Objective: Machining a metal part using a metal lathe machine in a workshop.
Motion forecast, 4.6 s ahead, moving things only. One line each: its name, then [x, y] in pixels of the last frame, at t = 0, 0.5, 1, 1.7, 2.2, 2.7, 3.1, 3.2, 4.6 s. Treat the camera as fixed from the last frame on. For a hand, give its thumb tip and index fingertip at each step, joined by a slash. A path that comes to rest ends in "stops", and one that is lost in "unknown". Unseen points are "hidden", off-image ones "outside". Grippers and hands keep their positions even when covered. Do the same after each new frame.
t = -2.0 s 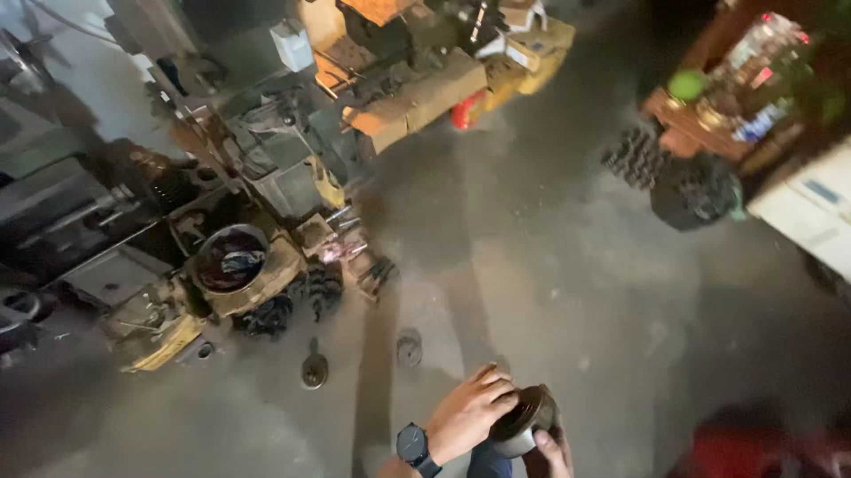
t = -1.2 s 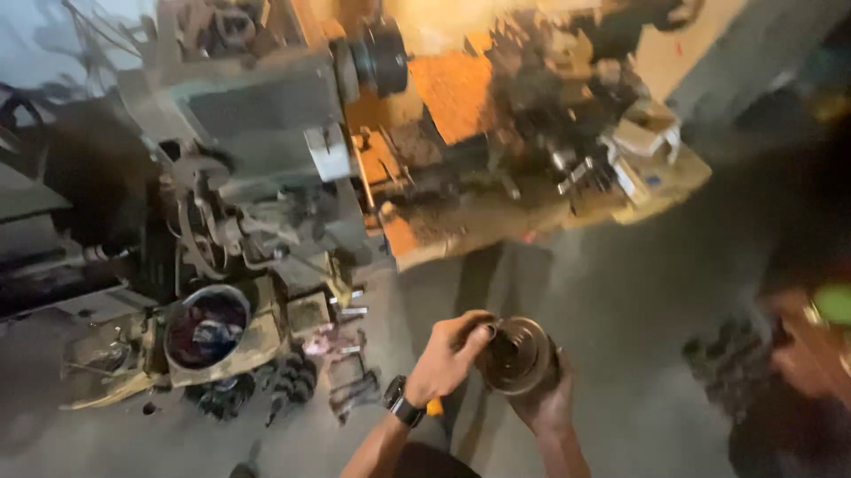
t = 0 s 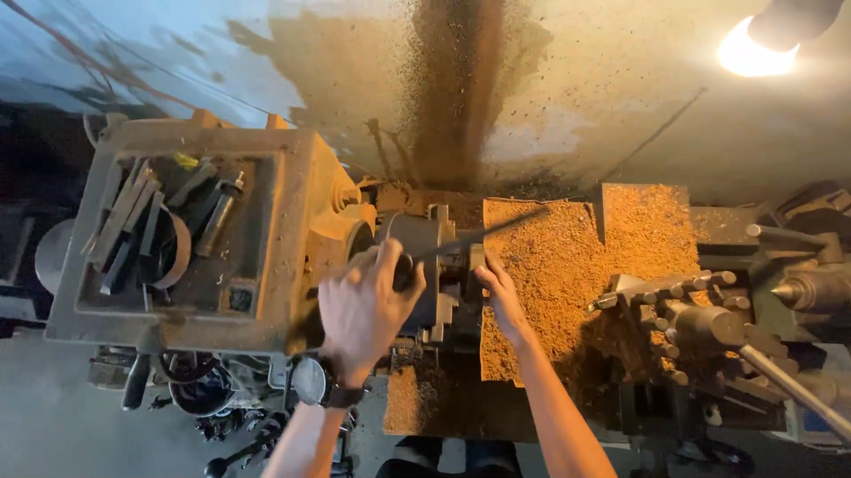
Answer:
T-handle chuck key: [415, 260] [402, 303] [374, 283] [377, 283] [387, 252] [393, 247] [399, 255] [398, 253] [531, 416]
left hand: [421, 259]/[394, 261] [404, 302]/[386, 296] [356, 308]/[353, 281] [281, 295]/[305, 283] [308, 212]/[329, 214] [360, 174]/[372, 182] [381, 170]/[392, 184] [381, 167]/[392, 180] [289, 381]/[279, 360]
right hand: [483, 271]/[488, 252] [476, 272]/[476, 259] [476, 264]/[477, 248] [474, 261]/[473, 246] [469, 258]/[477, 239] [483, 242]/[499, 225] [396, 313]/[409, 249] [398, 309]/[411, 242] [534, 429]/[529, 421]

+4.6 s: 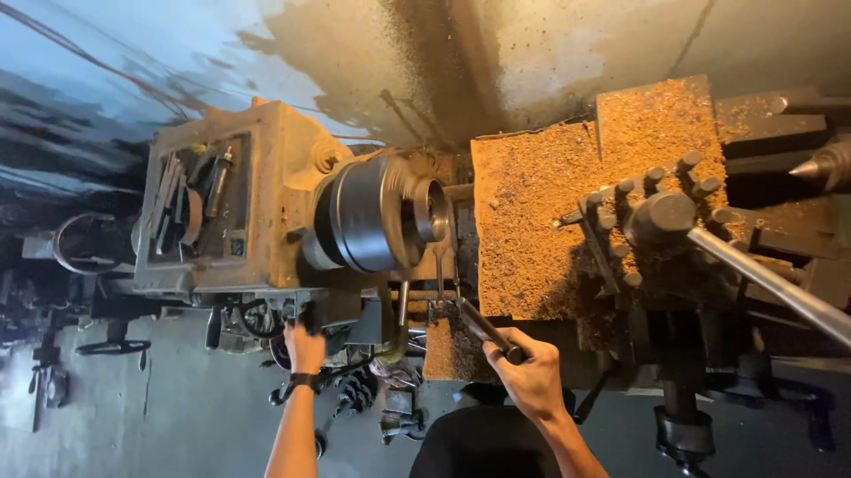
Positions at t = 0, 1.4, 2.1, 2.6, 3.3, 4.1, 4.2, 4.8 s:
T-handle chuck key: [488, 332] [478, 339] [379, 280] [333, 216] [324, 168] [337, 125] [336, 152] [341, 349]
round steel lathe chuck: [374, 212] [374, 212] [378, 210] [405, 210] [377, 214] stops
left hand: [316, 325]/[307, 307] [412, 310]/[407, 292] [405, 267]/[384, 245] [419, 286]/[406, 277] [307, 214]/[301, 207] [308, 140]/[304, 138] [310, 155]/[292, 146] [352, 345]/[354, 339]
right hand: [489, 343]/[488, 338] [476, 353]/[475, 343] [388, 284]/[356, 265] [334, 207]/[325, 215] [345, 165]/[341, 111] [347, 131]/[384, 117] [339, 148]/[389, 132] [437, 344]/[435, 343]

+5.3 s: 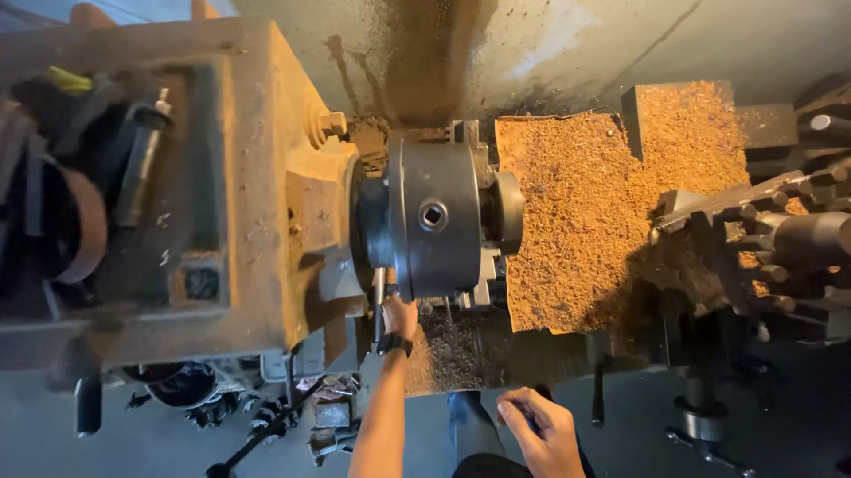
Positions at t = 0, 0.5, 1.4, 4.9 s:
left hand: [412, 297]/[396, 291] [400, 368]/[397, 361] [422, 407]/[411, 402] unknown
right hand: [506, 409]/[502, 409] [510, 413]/[505, 412] [731, 403]/[717, 402] unknown

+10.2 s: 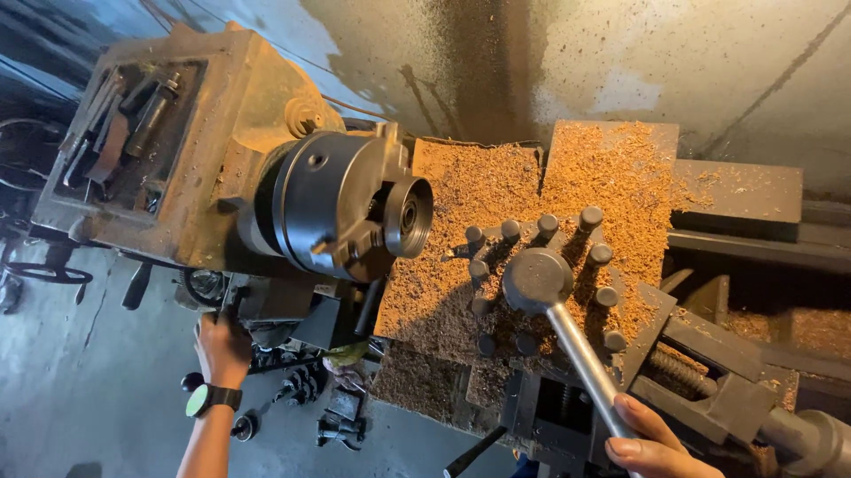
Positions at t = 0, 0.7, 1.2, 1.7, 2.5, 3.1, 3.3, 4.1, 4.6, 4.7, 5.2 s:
thick rusty metal cylinder: hidden hidden outside outside [371, 135] [352, 126] [364, 202] [402, 434] [409, 442] stops
round steel lathe chuck: [335, 206] [330, 193] [333, 198] [335, 200] [412, 217] [389, 211] [343, 195] stops
small black lathe switch lever: [233, 308] [233, 305] [233, 305] [233, 305] [233, 305] [233, 305] [233, 305] [250, 296] [235, 302] [239, 302] [242, 300]
left hand: [236, 327]/[232, 306] [352, 257]/[347, 243] [357, 263]/[358, 250] [366, 333]/[361, 316] [473, 273]/[489, 275] [472, 280]/[480, 282] [429, 298]/[442, 284] [255, 287]/[249, 314] [247, 301]/[238, 296] [254, 304]/[243, 293] [278, 310]/[276, 297]
right hand: [645, 475]/[633, 450] [700, 468]/[711, 447] outside outside [351, 178]/[371, 127] [325, 175]/[343, 128] [326, 235]/[352, 198] [381, 442]/[405, 399] [392, 449]/[413, 403] stops

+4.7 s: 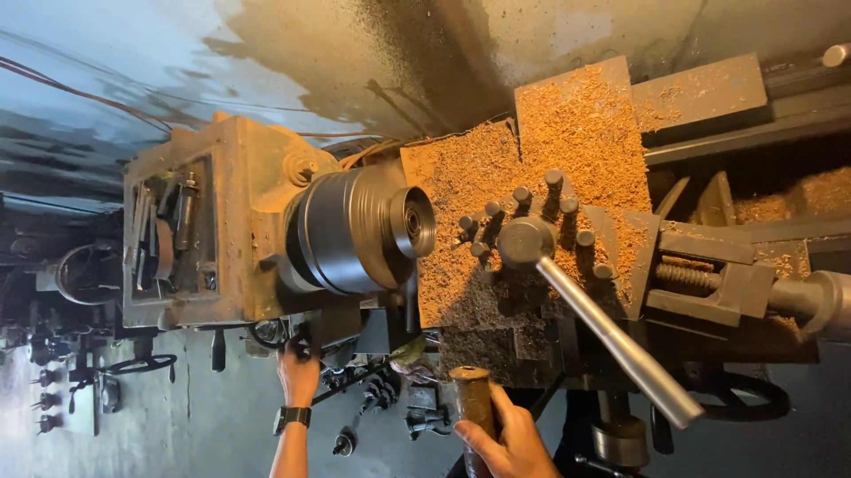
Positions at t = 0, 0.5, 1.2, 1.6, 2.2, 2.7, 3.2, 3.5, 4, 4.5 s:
thick rusty metal cylinder: [473, 416] [471, 415] [474, 412] [473, 411] [476, 410] [470, 379] [449, 192] [454, 179] [433, 191] [432, 375]
left hand: [313, 342]/[301, 336] [333, 343]/[327, 333] [377, 339]/[374, 326] [374, 339]/[373, 324] [352, 249]/[336, 218] [367, 240]/[345, 210] [403, 248]/[348, 207] [404, 248]/[350, 204] [403, 249]/[353, 206] [313, 345]/[294, 344]
right hand: [461, 426]/[469, 383] [459, 423]/[464, 383] [461, 420]/[468, 380] [460, 420]/[465, 383] [463, 421]/[468, 382] [463, 379]/[470, 345] [439, 175]/[453, 172] [445, 157]/[457, 154] [420, 181]/[435, 179] [417, 362]/[428, 335]

